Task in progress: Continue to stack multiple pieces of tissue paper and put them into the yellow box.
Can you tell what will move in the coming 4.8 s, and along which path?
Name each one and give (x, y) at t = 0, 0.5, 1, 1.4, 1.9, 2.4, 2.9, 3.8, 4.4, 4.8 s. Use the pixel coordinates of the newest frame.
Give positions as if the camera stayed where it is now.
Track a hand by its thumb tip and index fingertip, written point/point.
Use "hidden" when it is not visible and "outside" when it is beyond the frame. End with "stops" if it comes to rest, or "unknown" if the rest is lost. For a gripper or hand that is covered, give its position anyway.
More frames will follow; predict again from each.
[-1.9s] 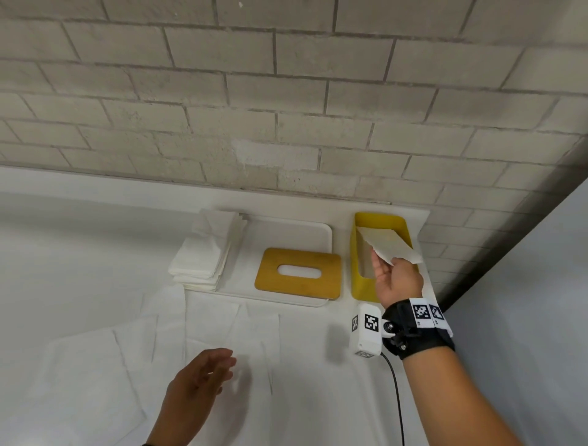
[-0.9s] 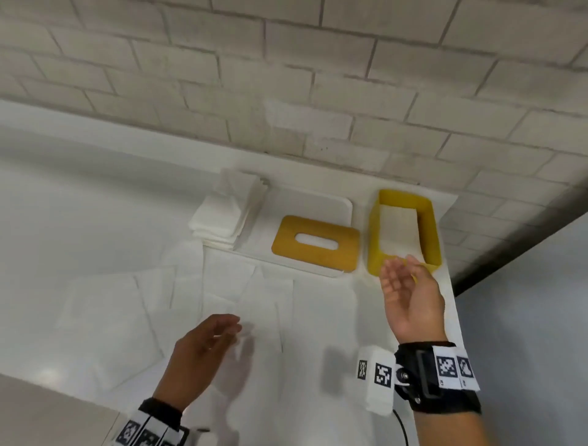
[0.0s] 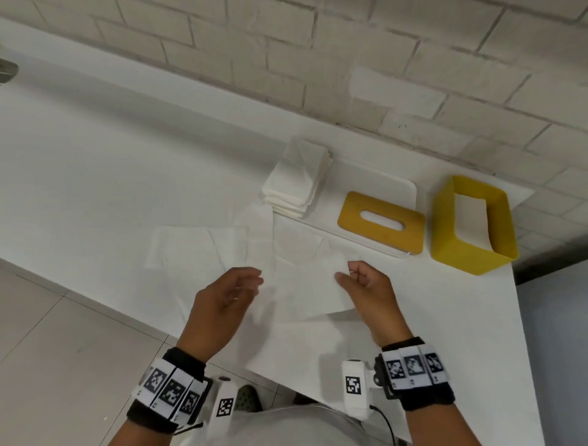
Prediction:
stack of white tissues: (311, 287) (315, 278) (270, 275) (227, 285) (214, 279) (218, 282) (222, 267) (251, 263) (265, 290) (264, 271)
left hand: (251, 288)/(258, 273) (296, 262)/(293, 271) (264, 264)/(276, 257) (219, 269)/(232, 267) (205, 265)/(213, 266) (208, 267)/(218, 269) (215, 252)/(230, 256) (248, 254)/(255, 247) (247, 253)/(275, 254) (267, 267)/(283, 255)
right hand: (338, 276)/(338, 278) (328, 245)/(319, 246) (296, 271)/(307, 292) (310, 254)/(318, 248) (299, 254)/(311, 243) (304, 257)/(301, 258) (334, 241)/(341, 258) (313, 262)/(308, 263) (297, 237)/(296, 237) (296, 235)/(313, 212)

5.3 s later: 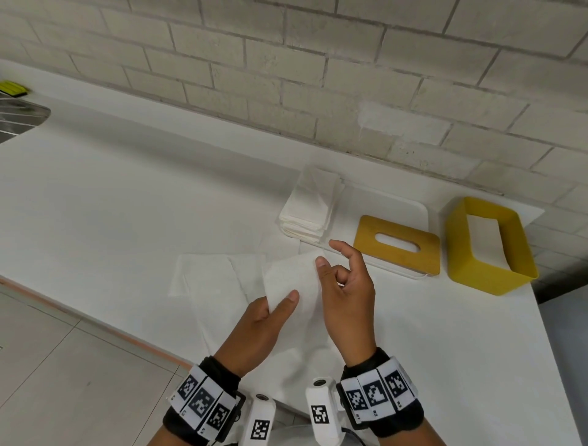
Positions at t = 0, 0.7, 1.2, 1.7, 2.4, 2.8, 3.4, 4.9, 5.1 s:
stack of white tissues: (293, 296) (218, 304) (228, 296) (278, 291) (307, 282) (308, 301) (298, 296) (247, 298) (248, 295)
left hand: (292, 292)/(310, 290) (206, 286)/(216, 291) (221, 281)/(232, 285) (282, 276)/(293, 278) (280, 273)/(284, 269) (288, 266)/(311, 267) (288, 281)/(301, 277) (243, 292)/(249, 291) (245, 290)/(249, 289)
right hand: (323, 259)/(332, 242) (281, 263)/(302, 251) (306, 263)/(312, 232) (299, 285)/(320, 240) (344, 271)/(345, 285) (331, 277)/(332, 292) (321, 284)/(322, 297) (342, 288)/(358, 296) (350, 267)/(355, 284)

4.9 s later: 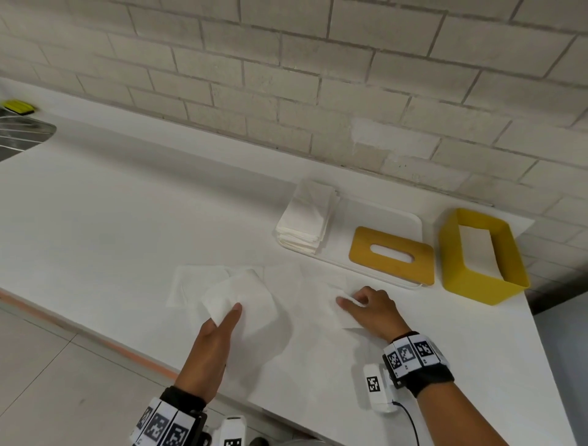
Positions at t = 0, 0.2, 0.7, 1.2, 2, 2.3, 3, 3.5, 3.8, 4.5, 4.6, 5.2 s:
stack of white tissues: (243, 308) (244, 305) (246, 303) (255, 300) (306, 286) (308, 286) (331, 305) (378, 293) (422, 315) (413, 313) stops
left hand: (239, 302)/(245, 302) (241, 300)/(245, 300) (243, 297)/(249, 297) (252, 297)/(261, 300) (281, 266)/(304, 262) (276, 265)/(303, 259) (319, 293)/(332, 283) (364, 285)/(369, 277) (395, 306)/(396, 295) (395, 311)/(402, 308) (395, 313)/(401, 304) (391, 311)/(397, 295)
right hand: (337, 298)/(354, 306) (344, 277)/(350, 294) (339, 303)/(347, 305) (316, 295)/(325, 279) (316, 274)/(328, 251) (323, 277)/(336, 253) (341, 293)/(355, 269) (399, 315)/(395, 296) (444, 316)/(437, 305) (444, 319)/(433, 311) (442, 323)/(431, 311) (452, 325)/(440, 312)

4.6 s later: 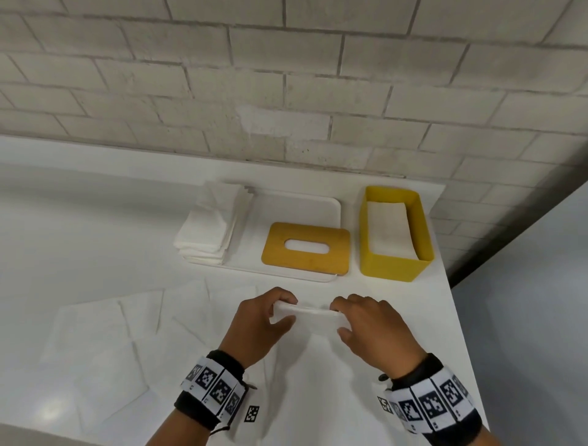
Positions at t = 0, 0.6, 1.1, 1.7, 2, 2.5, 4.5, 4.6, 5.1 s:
stack of white tissues: (311, 315) (314, 317) (315, 316) (316, 277) (319, 276) (313, 289) (389, 221) (391, 224) (390, 228)
left hand: (294, 318)/(296, 309) (290, 317)/(294, 299) (287, 317)/(292, 300) (296, 291)/(278, 247) (305, 293)/(310, 280) (305, 302)/(309, 289) (225, 342)/(233, 333) (224, 342)/(234, 334) (212, 357)/(221, 345)
right hand: (339, 320)/(331, 308) (352, 319)/(342, 306) (350, 322)/(345, 304) (329, 275)/(322, 262) (335, 280)/(328, 271) (334, 308)/(328, 297) (398, 230)/(397, 227) (407, 238)/(403, 235) (312, 328)/(310, 320)

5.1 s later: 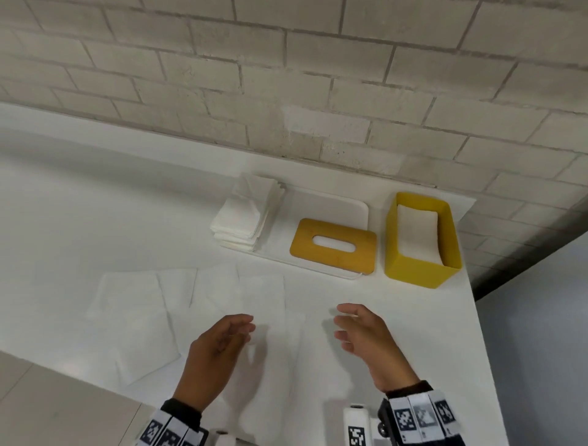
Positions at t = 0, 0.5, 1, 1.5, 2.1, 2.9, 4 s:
stack of white tissues: (263, 308) (263, 308) (258, 287) (179, 336) (132, 355) (176, 332) (102, 378)
left hand: (241, 334)/(250, 324) (176, 342)/(186, 327) (181, 316)/(185, 297) (129, 309)/(152, 305) (79, 330)/(109, 325) (112, 301)/(152, 299) (36, 361)/(60, 358)
right hand: (338, 319)/(335, 311) (260, 310)/(279, 295) (257, 282)/(264, 259) (203, 305)/(220, 281) (195, 308)/(193, 300) (158, 322)/(159, 303) (174, 295)/(195, 267)

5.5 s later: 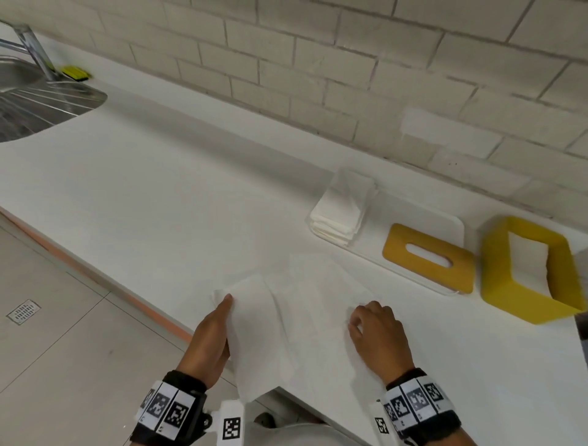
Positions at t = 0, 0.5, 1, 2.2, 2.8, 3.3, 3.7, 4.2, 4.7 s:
stack of white tissues: (257, 331) (255, 317) (264, 266) (263, 301) (232, 312) (288, 313) (317, 309) (324, 301) (396, 309)
left hand: (230, 298)/(250, 307) (230, 282)/(248, 288) (251, 252)/(271, 260) (243, 281)/(255, 281) (208, 290)/(227, 291) (273, 285)/(289, 288) (274, 258)/(304, 261) (304, 269)/(320, 265) (358, 293)/(363, 279)
right hand: (350, 319)/(353, 320) (330, 298)/(340, 297) (368, 267)/(357, 262) (357, 299)/(374, 278) (395, 279)/(398, 271) (362, 286)/(358, 258) (333, 313)/(336, 274) (338, 313)/(350, 268) (424, 318)/(421, 311)

